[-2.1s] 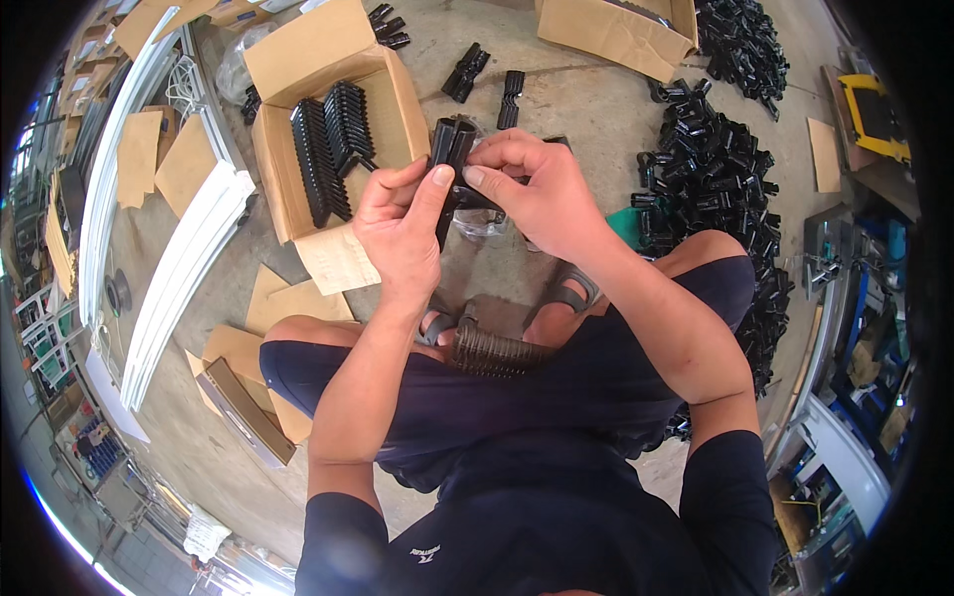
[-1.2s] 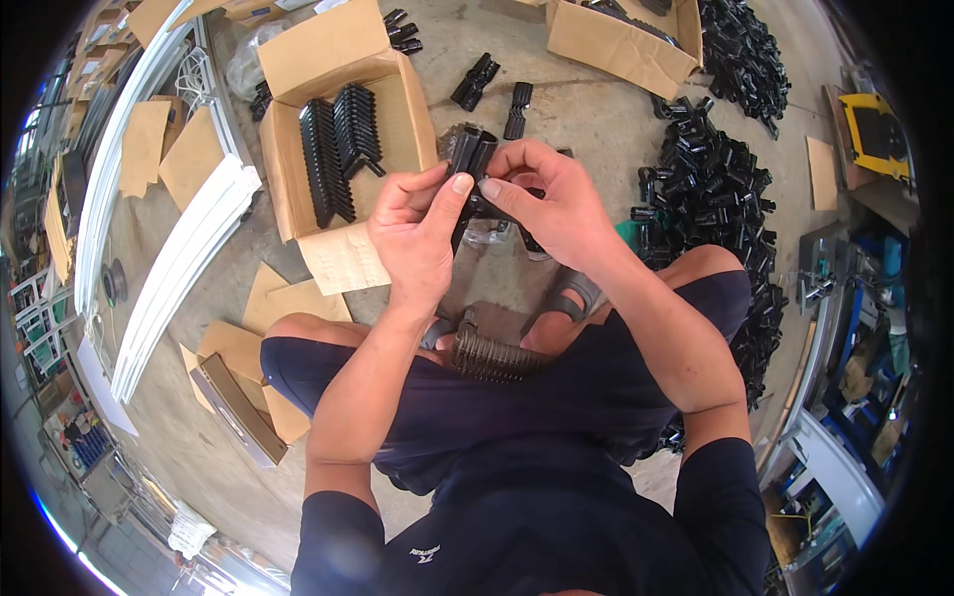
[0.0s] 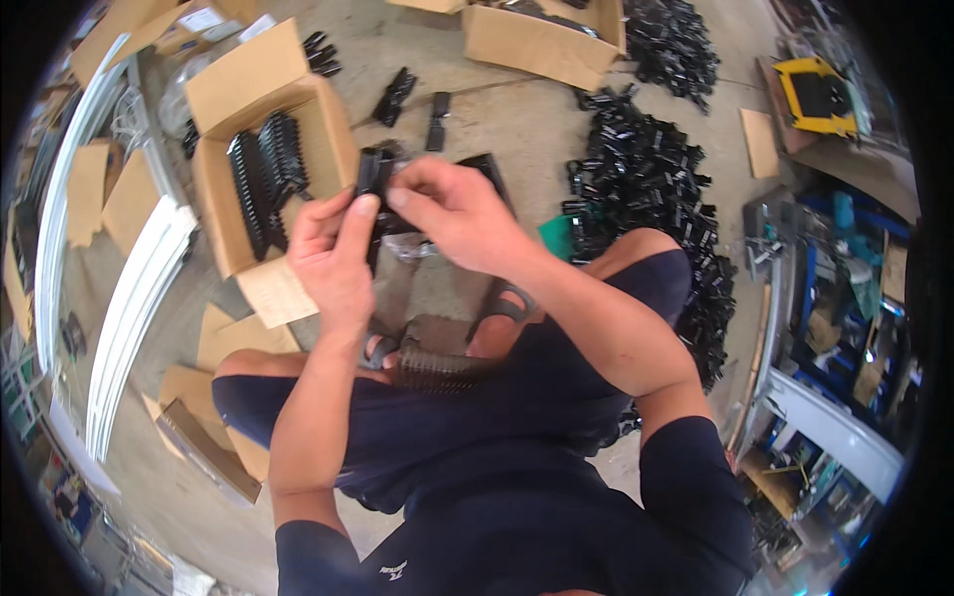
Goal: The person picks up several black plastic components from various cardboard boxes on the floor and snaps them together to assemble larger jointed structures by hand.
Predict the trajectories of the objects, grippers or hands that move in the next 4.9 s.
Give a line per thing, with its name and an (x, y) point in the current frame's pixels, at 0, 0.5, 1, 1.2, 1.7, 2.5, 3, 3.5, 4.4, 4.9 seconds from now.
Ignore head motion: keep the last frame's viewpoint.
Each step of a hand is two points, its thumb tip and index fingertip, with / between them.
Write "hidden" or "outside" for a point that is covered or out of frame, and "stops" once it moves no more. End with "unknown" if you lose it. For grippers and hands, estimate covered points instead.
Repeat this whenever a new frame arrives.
black assembled pipe joint: (377, 201) (444, 171) (733, 347) hidden hidden hidden hidden hidden hidden hidden
black multi-piece pipe joint: hidden hidden hidden hidden hidden hidden hidden (338, 172) (442, 159) (385, 170)
left hand: (360, 202)/(348, 193) (320, 181)/(325, 155) (336, 225)/(352, 192) (319, 235)/(338, 203) (160, 213)/(165, 185) (112, 276)/(119, 242) (121, 266)/(131, 232) (200, 182)/(217, 148) (335, 155)/(352, 155) (341, 159)/(375, 144)
right hand: (392, 204)/(397, 199) (473, 160)/(474, 129) (737, 346)/(735, 345) (725, 389)/(725, 394) (702, 215)/(698, 205) (307, 185)/(306, 170) (314, 201)/(324, 191) (344, 169)/(341, 174) (446, 167)/(426, 170) (410, 186)/(399, 167)

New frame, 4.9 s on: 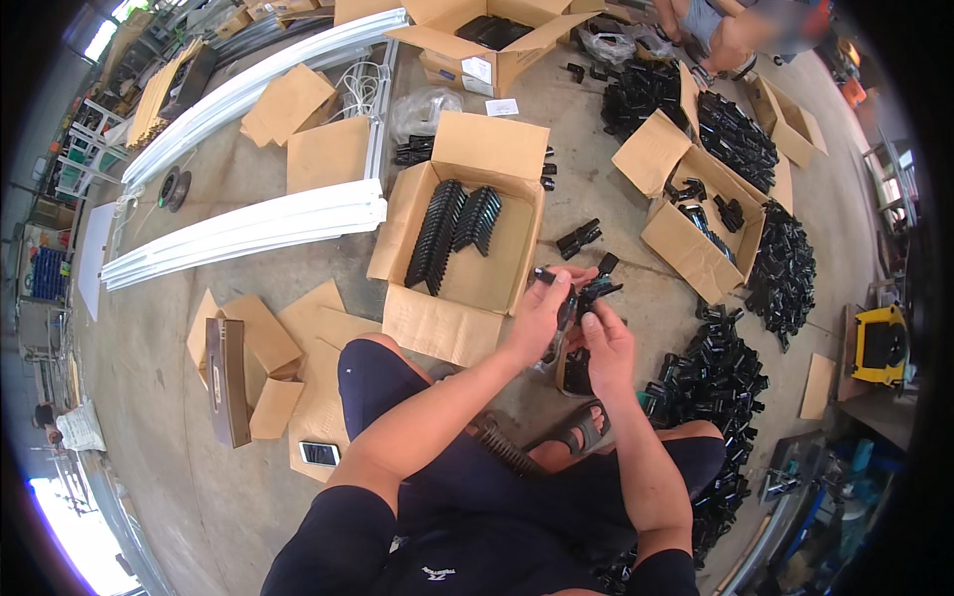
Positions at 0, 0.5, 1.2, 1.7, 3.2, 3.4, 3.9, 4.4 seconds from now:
left hand: (563, 272)/(583, 275) (586, 290)/(595, 285) (584, 302)/(588, 280) (583, 300)/(593, 289) (586, 325)/(590, 283) (589, 319)/(588, 278) (590, 319)/(584, 284) (569, 302)/(551, 254)
right hand: (587, 317)/(583, 299) (578, 316)/(583, 293) (579, 323)/(592, 296) (616, 306)/(612, 290) (592, 313)/(593, 300) (594, 308)/(594, 297) (597, 305)/(597, 296) (599, 308)/(597, 307)

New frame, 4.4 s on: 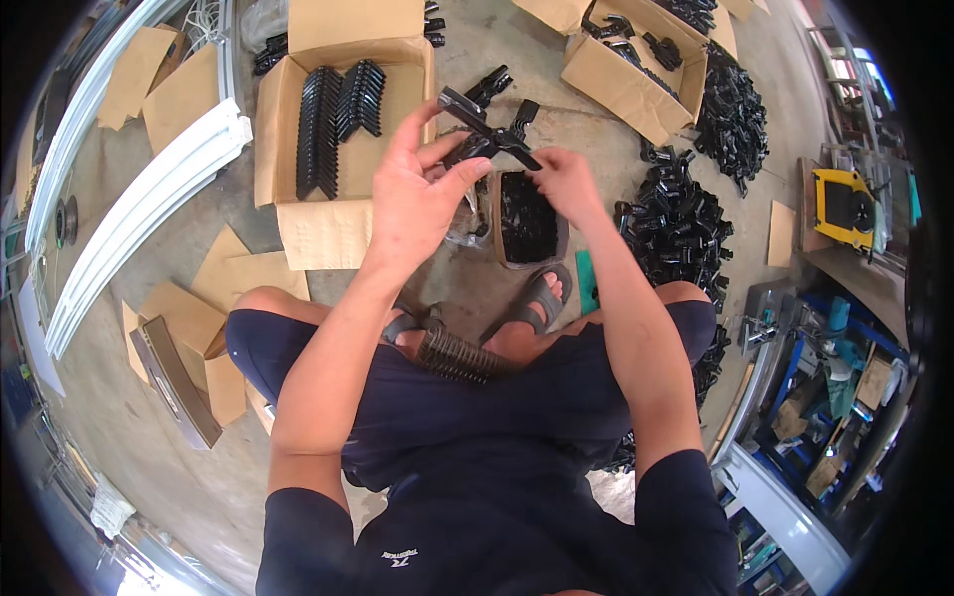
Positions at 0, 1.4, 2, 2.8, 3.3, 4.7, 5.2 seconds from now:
black multi-piece pipe joint: (489, 137) (500, 153) (505, 158) (493, 134) stops
left hand: (484, 163)/(445, 109) (485, 180)/(496, 109) (491, 184)/(505, 109) (491, 162)/(482, 135) (476, 156)/(471, 132) (476, 160)/(476, 138) (469, 155)/(465, 132)
right hand: (526, 163)/(523, 163) (532, 178)/(523, 162) (529, 173)/(518, 159) (513, 164)/(511, 136) (526, 155)/(514, 130) (534, 154)/(526, 123) (535, 154)/(525, 121)

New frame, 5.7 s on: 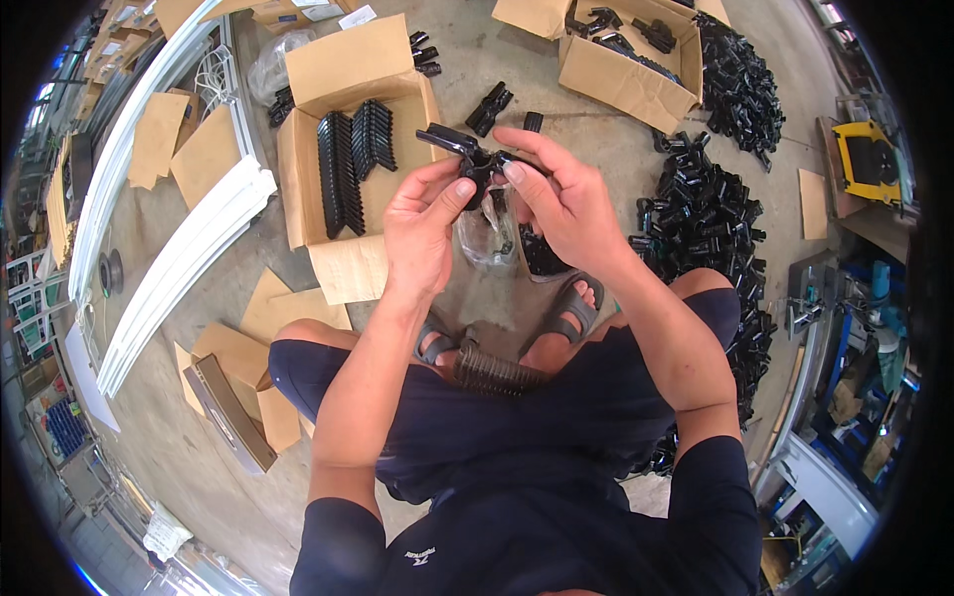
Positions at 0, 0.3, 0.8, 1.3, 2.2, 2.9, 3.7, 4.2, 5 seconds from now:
black multi-piece pipe joint: (477, 161) (474, 161) (408, 141) (404, 140) (403, 195) (438, 301) (409, 296) (422, 289) (427, 288)
left hand: (464, 183)/(460, 162) (460, 183)/(455, 162) (395, 160)/(395, 146) (390, 164)/(383, 152) (387, 217)/(388, 210) (423, 327)/(420, 308) (408, 323)/(393, 310) (419, 318)/(405, 303) (424, 314)/(412, 300)
right hand: (511, 172)/(502, 143) (510, 172)/(500, 142) (500, 190)/(501, 187) (481, 226)/(487, 225) (524, 228)/(513, 216) (475, 314)/(464, 300) (431, 297)/(425, 290) (444, 291)/(436, 284) (452, 290)/(444, 282)

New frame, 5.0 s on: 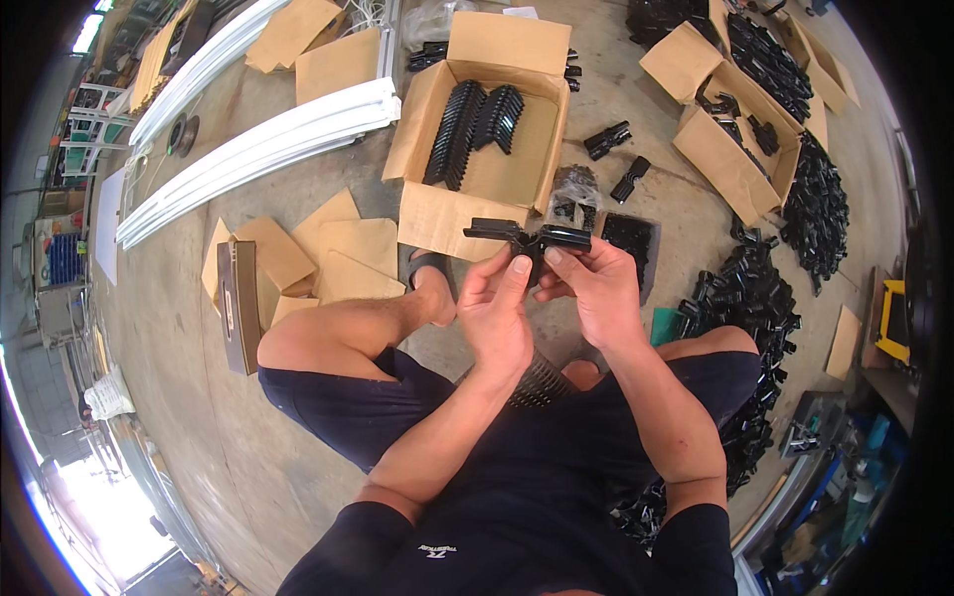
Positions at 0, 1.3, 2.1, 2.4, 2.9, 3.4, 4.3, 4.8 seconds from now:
black multi-piece pipe joint: (529, 243) (540, 234) (572, 221) (572, 223) (577, 220) (574, 222) stops
left hand: (516, 264)/(509, 249) (530, 262)/(526, 249) (552, 242)/(547, 230) (554, 242)/(549, 230) (556, 242)/(552, 228) (552, 241)/(549, 228) (552, 242)/(550, 229) (554, 248)/(552, 235)
right hand: (551, 253)/(546, 245) (561, 252)/(556, 246) (590, 231)/(585, 230) (590, 231)/(585, 228) (590, 234)/(585, 230) stops

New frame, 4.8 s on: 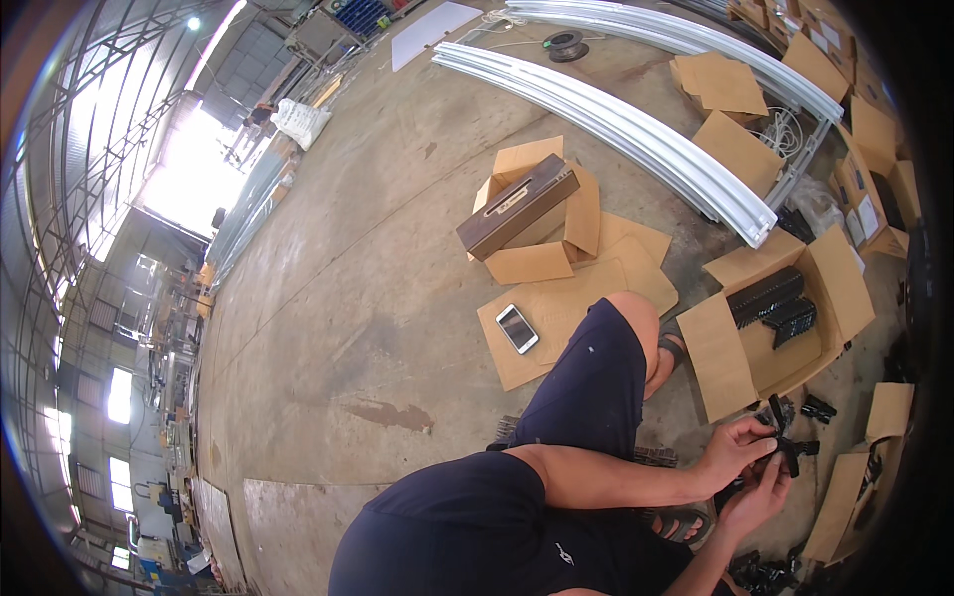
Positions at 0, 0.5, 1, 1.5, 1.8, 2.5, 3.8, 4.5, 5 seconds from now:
black multi-piece pipe joint: (784, 441) (780, 469) (773, 471) (767, 464) (770, 445) (775, 434) (810, 423) (789, 431) (795, 441)
flat black joint half: (803, 444) (803, 444) (803, 444) (803, 444) (803, 444) (803, 444) (802, 447) (798, 445) (831, 438)
left hand: (770, 440)/(774, 431) (767, 450)/(775, 459) (766, 469)/(777, 463) (757, 479)/(776, 448) (768, 444)/(776, 422) (773, 427)/(780, 418) (813, 414)/(816, 411) (796, 417)/(794, 424) (794, 428)/(797, 429)
right hand: (782, 456)/(778, 452) (784, 497)/(807, 459) (789, 477)/(787, 469) (784, 474)/(793, 465) (844, 466)/(829, 463) (742, 470)/(746, 470) (801, 460)/(806, 453) (785, 471)/(790, 463) (789, 453)/(799, 451)

